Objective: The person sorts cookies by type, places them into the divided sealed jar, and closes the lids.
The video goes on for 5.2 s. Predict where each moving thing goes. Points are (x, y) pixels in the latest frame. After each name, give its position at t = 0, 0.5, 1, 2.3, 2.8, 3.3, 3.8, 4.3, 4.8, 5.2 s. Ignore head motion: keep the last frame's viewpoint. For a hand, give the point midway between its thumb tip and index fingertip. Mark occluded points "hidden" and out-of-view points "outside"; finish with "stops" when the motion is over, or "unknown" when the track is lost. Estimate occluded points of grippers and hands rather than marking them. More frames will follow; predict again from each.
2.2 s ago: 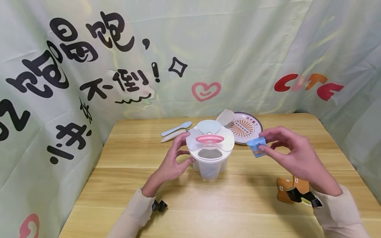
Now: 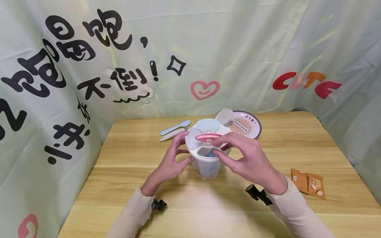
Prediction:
right hand: (218, 152) (224, 150) (228, 141) (223, 156) (217, 157) (217, 158) (233, 146) (235, 158) (228, 164) (225, 164)

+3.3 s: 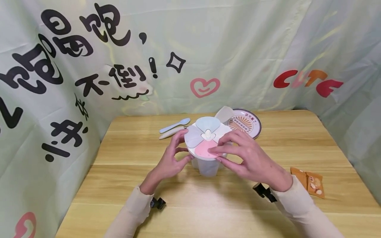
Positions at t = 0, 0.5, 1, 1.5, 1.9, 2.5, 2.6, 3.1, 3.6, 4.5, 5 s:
right hand: (217, 157) (233, 145) (235, 157) (228, 163) (225, 163) (223, 162) (221, 161) (222, 160) (225, 142) (231, 133) (256, 143)

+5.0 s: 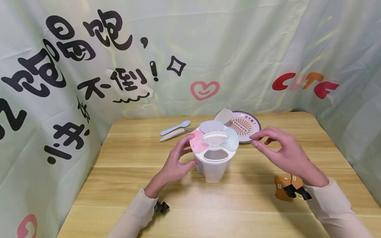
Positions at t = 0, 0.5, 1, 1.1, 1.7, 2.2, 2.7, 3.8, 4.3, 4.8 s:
orange cookie packet: (283, 188) (283, 188) (283, 188) (283, 188) (283, 187) (275, 176) (267, 158) (231, 146) (216, 156) hidden
right hand: (256, 144) (268, 161) (277, 178) (278, 180) (285, 184) (275, 174) (269, 155) (236, 147) (224, 153) (234, 151)

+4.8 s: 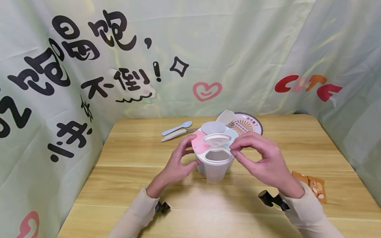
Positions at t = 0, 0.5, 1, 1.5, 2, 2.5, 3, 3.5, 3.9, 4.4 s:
orange cookie packet with cookie picture: (317, 188) (317, 188) (317, 188) (317, 188) (321, 185) (321, 183) (322, 181) (318, 174) (309, 164) (292, 156)
right hand: (236, 152) (273, 148) (300, 152) (311, 166) (310, 179) (319, 176) (323, 178) (316, 163) (305, 154) (287, 147)

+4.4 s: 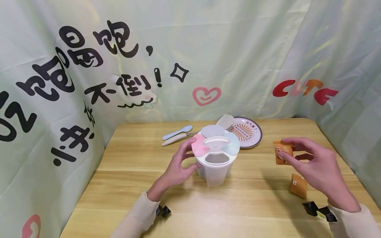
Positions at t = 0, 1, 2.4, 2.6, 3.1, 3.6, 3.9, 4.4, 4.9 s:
orange cookie packet with cookie picture: (284, 153) (244, 149) (215, 152) (214, 153) hidden hidden hidden hidden hidden
right hand: (285, 149) (248, 149) (221, 156) (220, 157) (222, 161) (236, 160) (250, 158) (274, 155) (289, 158)

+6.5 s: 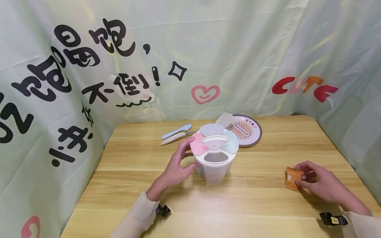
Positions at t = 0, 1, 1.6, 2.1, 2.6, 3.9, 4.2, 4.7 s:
orange cookie packet: (294, 180) (272, 156) (247, 152) (230, 151) (215, 152) hidden hidden hidden
right hand: (300, 176) (282, 154) (265, 149) (244, 150) (225, 153) (231, 145) (229, 138) (227, 151)

